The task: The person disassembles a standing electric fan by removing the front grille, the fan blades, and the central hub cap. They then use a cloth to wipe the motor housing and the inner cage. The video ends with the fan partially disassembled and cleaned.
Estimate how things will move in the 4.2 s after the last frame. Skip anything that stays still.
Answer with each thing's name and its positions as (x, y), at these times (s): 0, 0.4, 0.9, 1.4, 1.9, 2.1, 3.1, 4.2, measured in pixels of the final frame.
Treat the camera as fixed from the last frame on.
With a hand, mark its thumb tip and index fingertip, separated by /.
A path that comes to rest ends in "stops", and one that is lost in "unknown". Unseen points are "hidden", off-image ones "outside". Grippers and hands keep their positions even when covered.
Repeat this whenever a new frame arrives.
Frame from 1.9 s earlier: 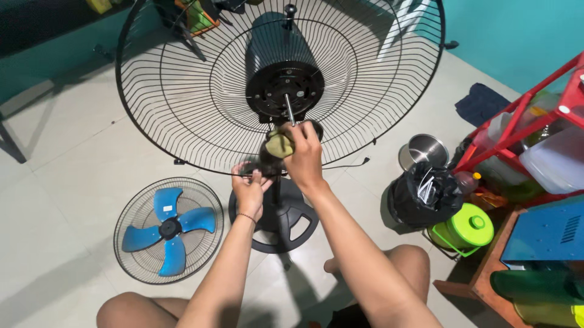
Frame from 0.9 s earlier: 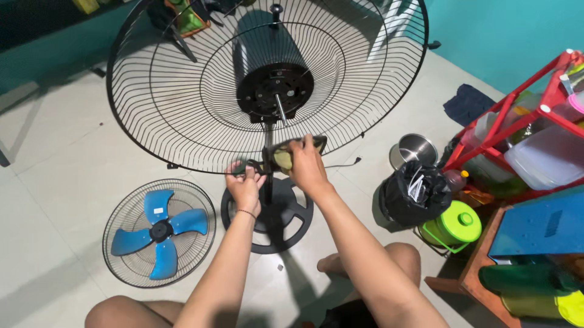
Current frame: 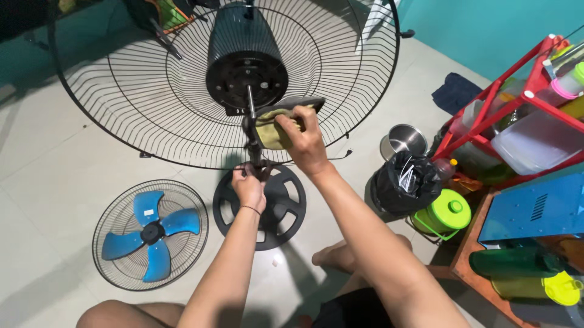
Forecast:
yellow and grey cloth: (276, 126) (298, 146) (319, 121) (287, 98) (335, 98) (302, 101) (288, 92) (296, 78)
left hand: (249, 165)/(251, 165) (249, 165)/(250, 166) (250, 165)/(250, 167) (252, 166)/(251, 167) (293, 208)/(288, 194) (250, 139)/(244, 128) (115, 14)/(115, 14) outside
right hand: (284, 130)/(279, 118) (303, 142)/(299, 135) (324, 124)/(320, 115) (296, 110)/(291, 96) (333, 113)/(363, 81) (309, 116)/(327, 79) (284, 124)/(281, 83) (308, 71)/(319, 45)

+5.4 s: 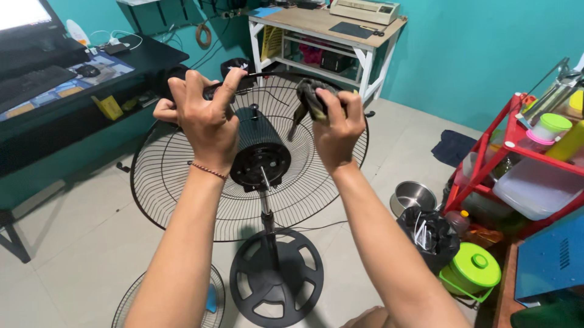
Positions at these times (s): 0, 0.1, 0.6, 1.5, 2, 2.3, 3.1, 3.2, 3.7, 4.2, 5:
yellow and grey cloth: (313, 100) (308, 98) (288, 101) (284, 226) (247, 251) (238, 253) (185, 262) (189, 261) (228, 240) (232, 214) (231, 216)
left hand: (217, 110)/(240, 70) (218, 109)/(241, 72) (220, 110)/(242, 73) (283, 243)/(265, 216) (245, 251)/(235, 247) (236, 258)/(225, 255) (178, 271)/(167, 271) (184, 270)/(173, 269) (234, 251)/(218, 244) (239, 222)/(223, 214) (234, 227)/(213, 215)
right hand: (314, 103)/(316, 94) (299, 111)/(299, 98) (279, 110)/(283, 91) (289, 230)/(292, 219) (280, 249)/(283, 243) (253, 225)/(265, 217) (267, 216)/(270, 213) (266, 217)/(268, 211) (256, 216)/(268, 212) (253, 190)/(254, 189) (268, 206)/(271, 190)

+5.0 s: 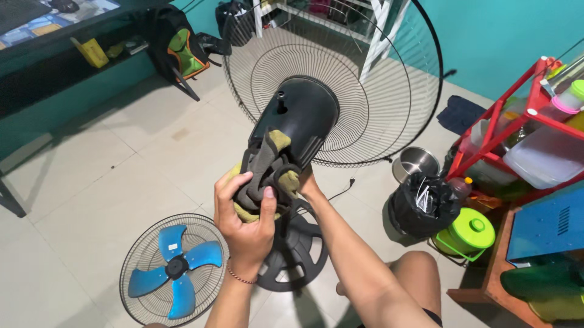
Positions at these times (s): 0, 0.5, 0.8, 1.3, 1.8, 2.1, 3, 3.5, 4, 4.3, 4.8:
black standing fan: (299, 123) (295, 139) (290, 142) (297, 213) (297, 213) (297, 213) (268, 192) (257, 183) (246, 185) (280, 185) (345, 151)
yellow and grey cloth: (267, 176) (300, 213) (305, 213) (300, 186) (310, 86) (301, 141) (304, 119) (310, 108) (328, 152) (308, 137) (311, 140)
left hand: (270, 188)/(248, 174) (302, 225)/(282, 208) (310, 226)/(290, 207) (305, 206)/(283, 182) (255, 105)/(245, 90) (286, 130)/(241, 107) (318, 171)/(259, 125) (321, 174)/(270, 136) (315, 169)/(254, 132) (318, 172)/(260, 132) (315, 173)/(263, 135)
right hand: (283, 171)/(286, 154) (285, 183)/(284, 169) (282, 185)/(279, 173) (367, 181)/(353, 176) (373, 78)/(377, 72) (324, 115)/(319, 96) (315, 111)/(305, 101) (249, 148)/(269, 139) (327, 138)/(327, 124) (310, 145)/(300, 115) (315, 145)/(317, 120)

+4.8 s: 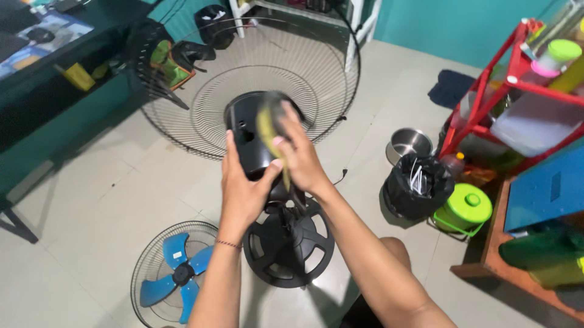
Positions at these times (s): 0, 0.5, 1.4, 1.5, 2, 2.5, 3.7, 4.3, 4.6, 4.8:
black standing fan: (257, 138) (314, 128) (174, 128) (160, 133) (191, 130) (175, 141) (182, 144) (161, 147) (159, 149) (156, 150)
yellow and grey cloth: (276, 132) (295, 151) (282, 124) (284, 121) (265, 103) (218, 118) (147, 33) (228, 145) (236, 151) (233, 154)
left hand: (279, 164)/(226, 132) (279, 166)/(232, 135) (291, 155)/(226, 123) (292, 157)/(226, 123) (286, 161)/(266, 140) (227, 192)/(220, 173) (128, 86)/(146, 48) (248, 147)/(208, 121) (241, 154)/(231, 130) (252, 146)/(213, 124)
right hand: (279, 137)/(279, 112) (293, 139)/(286, 124) (276, 103)/(266, 101) (266, 94)/(272, 102) (227, 146)/(223, 123) (184, 174)/(190, 161) (248, 177)/(274, 125) (252, 152)/(262, 118) stops

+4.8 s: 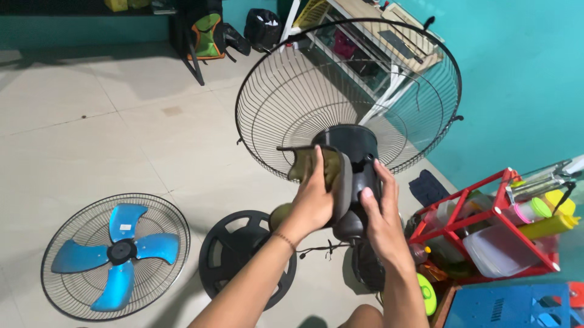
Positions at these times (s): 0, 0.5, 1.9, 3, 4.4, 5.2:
yellow and grey cloth: (319, 178) (312, 179) (305, 197) (307, 178) (306, 188) (311, 166)
left hand: (343, 180)/(313, 143) (320, 171)/(323, 163) (326, 183)/(317, 155) (319, 169)/(315, 169) (326, 157)/(340, 171) (344, 164)/(330, 146)

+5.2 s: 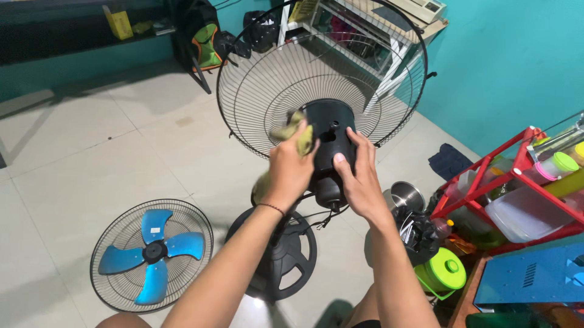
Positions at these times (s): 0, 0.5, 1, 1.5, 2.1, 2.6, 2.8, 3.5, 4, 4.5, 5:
black standing fan: (327, 141) (336, 140) (336, 140) (343, 137) (347, 134) stops
yellow and grey cloth: (290, 146) (361, 140) (351, 120) (386, 44) (368, 35) (370, 68) (373, 63) (363, 40) (352, 29) (386, 31) (383, 28)
left hand: (320, 139)/(306, 125) (379, 153)/(376, 92) (308, 76)/(300, 59) (324, 25)/outside (329, 21)/outside (326, 20)/outside (327, 19)/outside (322, 12)/outside (323, 11)/outside (323, 14)/outside (328, 17)/outside
right hand: (337, 158)/(352, 130) (350, 183)/(382, 146) (355, 127)/(357, 110) (386, 57)/(400, 34) (347, 74)/(359, 39) (366, 100)/(358, 89) (363, 87)/(367, 65) (344, 68)/(352, 36) (343, 70)/(346, 54) (369, 64)/(372, 48) (356, 73)/(369, 45)

